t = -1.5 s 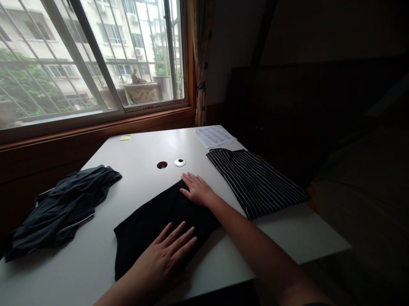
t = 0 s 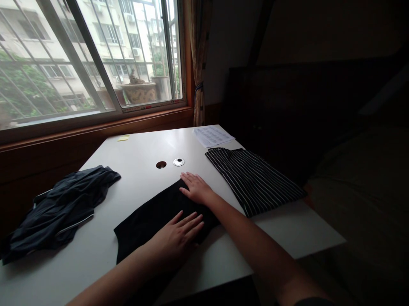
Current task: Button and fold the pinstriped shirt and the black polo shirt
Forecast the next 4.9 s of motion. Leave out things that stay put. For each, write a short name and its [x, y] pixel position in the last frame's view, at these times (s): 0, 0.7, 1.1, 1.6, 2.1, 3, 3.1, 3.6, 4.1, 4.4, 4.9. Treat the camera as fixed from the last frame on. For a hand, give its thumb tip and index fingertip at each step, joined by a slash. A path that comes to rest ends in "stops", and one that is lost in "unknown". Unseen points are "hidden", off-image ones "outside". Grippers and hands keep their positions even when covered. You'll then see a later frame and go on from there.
black folded garment: [162, 230] [162, 230] [162, 230] [162, 230] [163, 231] [145, 210] [144, 207] [142, 209] [162, 203] stops
left hand: [196, 246]/[208, 225] [200, 257]/[212, 227] [168, 236]/[174, 211] [152, 221]/[153, 203] [164, 202]/[160, 198] [139, 190]/[133, 193] [135, 188]/[129, 193] [134, 190]/[129, 191] [142, 196]/[141, 187] [145, 190]/[141, 179] [147, 195]/[144, 179]

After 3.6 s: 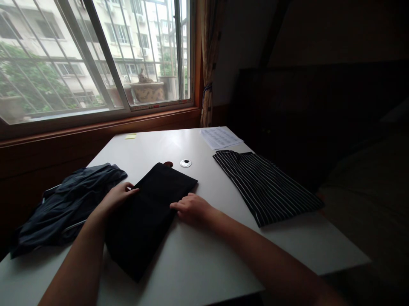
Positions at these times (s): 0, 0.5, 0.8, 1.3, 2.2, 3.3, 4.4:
black folded garment: [150, 211] [170, 206] [171, 207] [170, 207] [197, 212] [219, 222] [262, 173]
left hand: [141, 190]/[135, 191] [148, 197]/[147, 188] [152, 191]/[148, 179] [154, 197]/[150, 179] [175, 214]/[180, 203] [182, 195]/[174, 190] [226, 149]/[216, 144]
right hand: [180, 212]/[171, 208] [198, 196]/[190, 194] [194, 189]/[191, 187] [185, 201]/[188, 185] [206, 189]/[208, 177] [239, 221]/[233, 208] [280, 166]/[280, 164]

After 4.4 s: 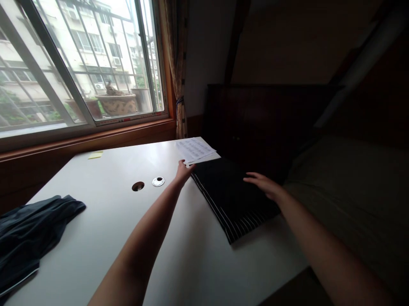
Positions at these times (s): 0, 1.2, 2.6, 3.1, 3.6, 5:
black folded garment: [229, 187] [226, 187] [233, 201] [229, 204] [230, 202] [233, 193]
left hand: [196, 164]/[187, 159] [222, 215]/[225, 213] [196, 171]/[193, 167] [197, 172]/[193, 172] [196, 169]/[194, 170] [207, 175]/[210, 169]
right hand: [243, 178]/[244, 174] [248, 189]/[248, 181] [253, 188]/[252, 185] [223, 167]/[225, 167] [226, 163]/[227, 163] [216, 212]/[209, 194]

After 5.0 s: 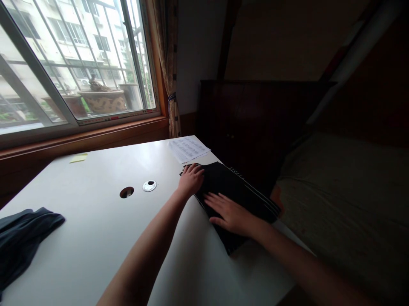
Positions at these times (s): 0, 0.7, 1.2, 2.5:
left hand: [202, 177]/[204, 171] [212, 211]/[216, 202] [222, 241]/[226, 240] [232, 239]/[233, 215]
right hand: [211, 219]/[203, 199] [247, 195]/[248, 188] [247, 196]/[247, 197] [233, 198]/[228, 187]

